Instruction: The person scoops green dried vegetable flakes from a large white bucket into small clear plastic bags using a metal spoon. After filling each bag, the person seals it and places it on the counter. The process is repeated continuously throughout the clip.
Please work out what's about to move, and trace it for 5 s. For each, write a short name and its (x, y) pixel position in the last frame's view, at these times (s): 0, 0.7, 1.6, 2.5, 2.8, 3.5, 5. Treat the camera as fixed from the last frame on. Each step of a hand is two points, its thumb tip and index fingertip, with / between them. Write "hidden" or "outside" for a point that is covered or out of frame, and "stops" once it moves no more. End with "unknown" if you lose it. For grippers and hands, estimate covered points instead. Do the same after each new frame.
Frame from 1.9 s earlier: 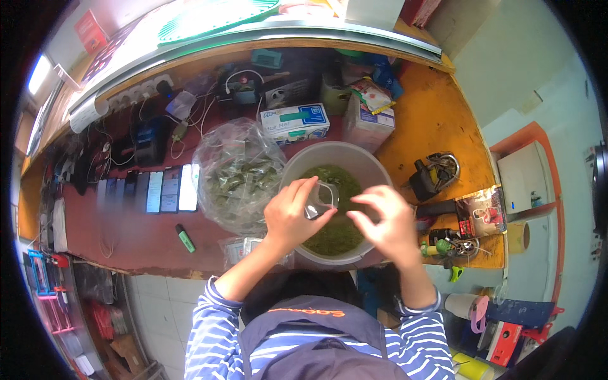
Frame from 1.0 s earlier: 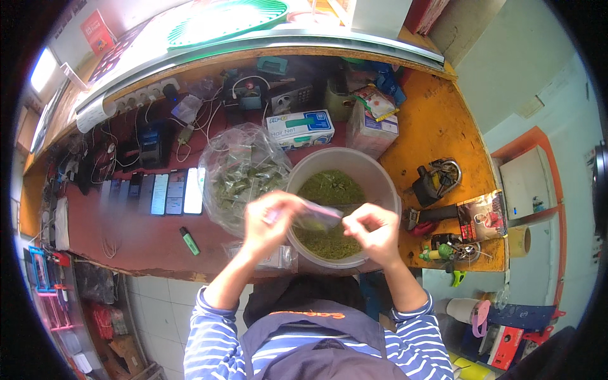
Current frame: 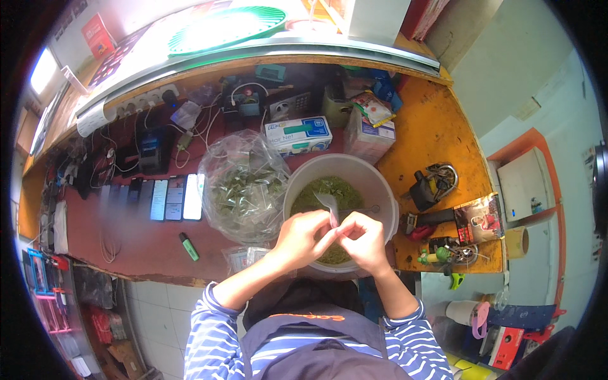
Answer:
metal spoon: (361, 210) (361, 210) hidden (343, 200) (340, 199) (360, 208) (365, 213)
small clear zip bag: (329, 206) (326, 220) (335, 227) (299, 202) (289, 199) (283, 204) (326, 216)
left hand: (340, 231)/(333, 227) (335, 230)/(332, 232) (339, 237)/(340, 211) (309, 222)/(296, 178) (302, 219)/(285, 176) (298, 224)/(281, 177) (336, 234)/(324, 201)
right hand: (331, 233)/(338, 231) (343, 222)/(342, 233) (346, 229)/(342, 216) (338, 203)/(332, 198) (349, 212)/(349, 211) (362, 212)/(361, 212) (376, 221)/(381, 218)

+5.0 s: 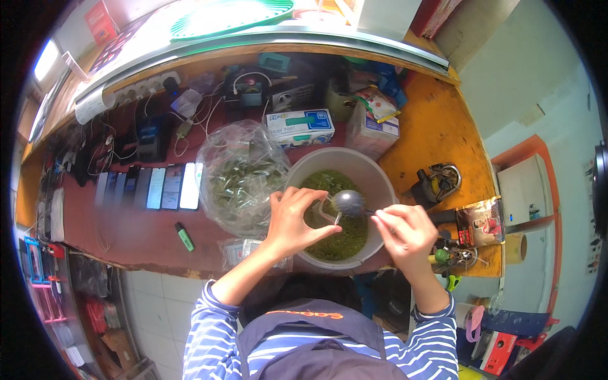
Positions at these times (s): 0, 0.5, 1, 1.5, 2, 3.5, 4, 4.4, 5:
small clear zip bag: (326, 211) (325, 217) (330, 215) (233, 180) hidden hidden hidden hidden hidden
stack of empty zip bags: hidden hidden hidden (264, 252) (276, 256) (333, 287) (286, 284) (287, 294) (194, 187)
left hand: (335, 230)/(324, 196) (318, 217)/(320, 212) (327, 216)/(324, 215) (233, 197)/(229, 196) (278, 271)/(277, 243) (286, 292)/(276, 257) (298, 295)/(299, 271) (299, 308)/(311, 303) (200, 186)/(203, 178)
right hand: (377, 219)/(382, 215) (336, 221)/(335, 212) (332, 221)/(335, 221) (316, 288)/(328, 300) (287, 264)/(289, 262) (333, 290)/(336, 283) (303, 317)/(298, 293) (296, 303)/(286, 286) (263, 166)/(270, 163)

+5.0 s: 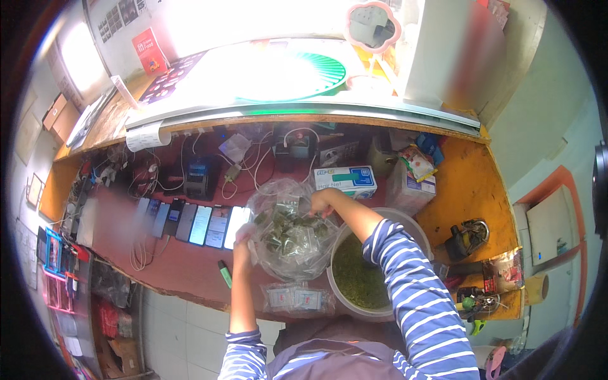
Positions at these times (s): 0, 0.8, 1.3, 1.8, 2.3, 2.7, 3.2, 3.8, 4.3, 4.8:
metal spoon: (402, 261) (402, 261) (402, 261) (402, 261) (402, 261) (402, 261) (402, 261) (402, 261) (386, 275) (387, 280)
stack of empty zip bags: (243, 233) (289, 252) (312, 275) (351, 297) (346, 295) (354, 286) (360, 286) (339, 278) (319, 269) (323, 261)
small clear zip bag: hidden hidden hidden hidden (370, 283) (359, 266) (368, 269) (374, 277) (339, 262) (340, 254)
left hand: (247, 232)/(251, 224) (294, 251)/(298, 243) (314, 259)/(332, 263) (370, 272)/(378, 272) (366, 269)/(375, 263) (374, 287)/(366, 283) (368, 283)/(363, 285) (381, 293)/(388, 261) (347, 282)/(335, 240) (350, 270)/(339, 235)
right hand: (308, 219)/(315, 216) (302, 228)/(303, 212) (321, 266)/(322, 252) (358, 287)/(359, 267) (386, 269)/(386, 264) (368, 288)/(377, 289) (383, 275)/(386, 279) (386, 283)/(384, 272) (392, 278)/(387, 274) (393, 282)/(394, 277)

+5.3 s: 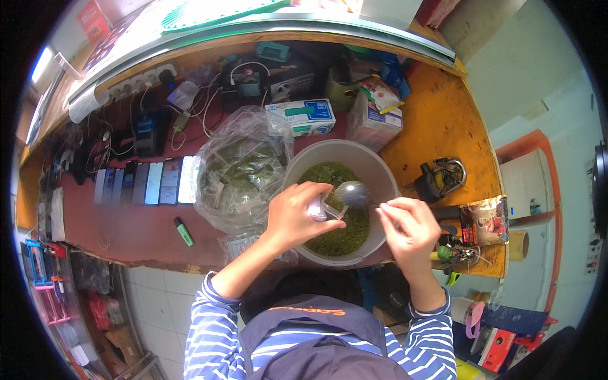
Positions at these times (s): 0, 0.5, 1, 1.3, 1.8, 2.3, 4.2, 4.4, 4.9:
metal spoon: (367, 200) (366, 187) stops
stack of empty zip bags: (314, 209) (294, 212) (300, 215) (266, 224) (294, 191) (323, 207) (296, 220) (309, 222) (311, 225)
small clear zip bag: (332, 205) (320, 214) (327, 212) (312, 214) hidden hidden hidden hidden hidden
small clear zip bag: hidden hidden hidden hidden hidden hidden (344, 196) (331, 201) (334, 209)
left hand: (339, 224)/(327, 189) (317, 222)/(320, 203) (325, 213)/(324, 208) (289, 207)/(286, 203) (307, 198)/(284, 158) (320, 233)/(318, 174) (320, 212)/(315, 211) (333, 222)/(327, 221) (325, 219)/(319, 216)
right hand: (383, 211)/(388, 208) (336, 218)/(335, 211) (329, 217)/(330, 214) (338, 223)/(339, 219) (313, 199)/(313, 196) (331, 215)/(327, 205) (350, 211)/(354, 210) (327, 226)/(335, 227) (346, 212)/(351, 214)

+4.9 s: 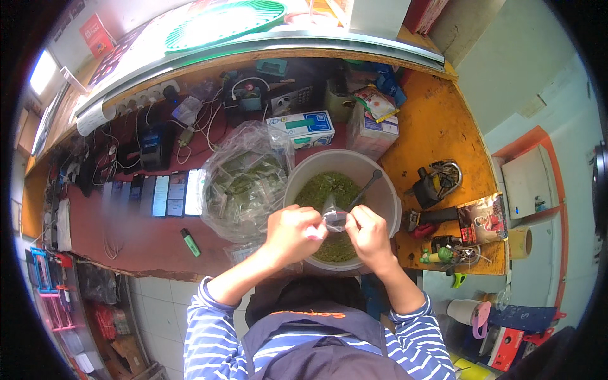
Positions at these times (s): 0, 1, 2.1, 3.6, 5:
metal spoon: (362, 191) (346, 226) (376, 208) (374, 198) (374, 198)
stack of empty zip bags: (313, 232) (276, 219) (306, 219) (295, 227) (312, 224)
small clear zip bag: (334, 216) (302, 206) (321, 203) hidden hidden
left hand: (326, 226)/(320, 223) (312, 228)/(299, 186) (331, 218)/(315, 187) (313, 205)/(323, 200) (323, 232)/(328, 198)
right hand: (347, 218)/(351, 220) (344, 230)/(342, 225) (389, 225)/(395, 212) (313, 216)/(316, 204) (353, 233)/(348, 220)

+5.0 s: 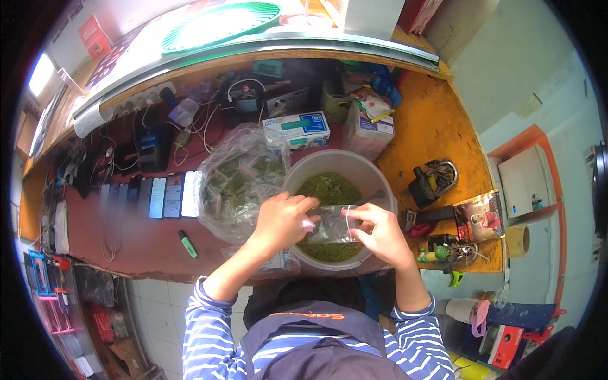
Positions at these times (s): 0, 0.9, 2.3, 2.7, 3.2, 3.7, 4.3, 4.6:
metal spoon: (371, 198) (338, 234) (330, 187) stops
stack of empty zip bags: (309, 224) (272, 209) (292, 213) (292, 232) (230, 180) (314, 210) (312, 227) (309, 232)
small clear zip bag: (333, 224) (290, 200) (324, 223) (324, 234) (259, 177) hidden hidden hidden
left hand: (319, 232)/(324, 198) (305, 219)/(284, 181) (317, 215)/(317, 213) (316, 222)/(314, 219) (249, 176)/(240, 159) (319, 231)/(309, 195) (326, 210)/(339, 201) (323, 204)/(335, 197)
right hand: (349, 233)/(344, 220) (342, 236)/(343, 233) (341, 224)/(342, 220) (333, 231)/(334, 227) (332, 198)/(335, 201) (311, 223)/(310, 212) (326, 213)/(327, 197) (334, 211)/(332, 206)

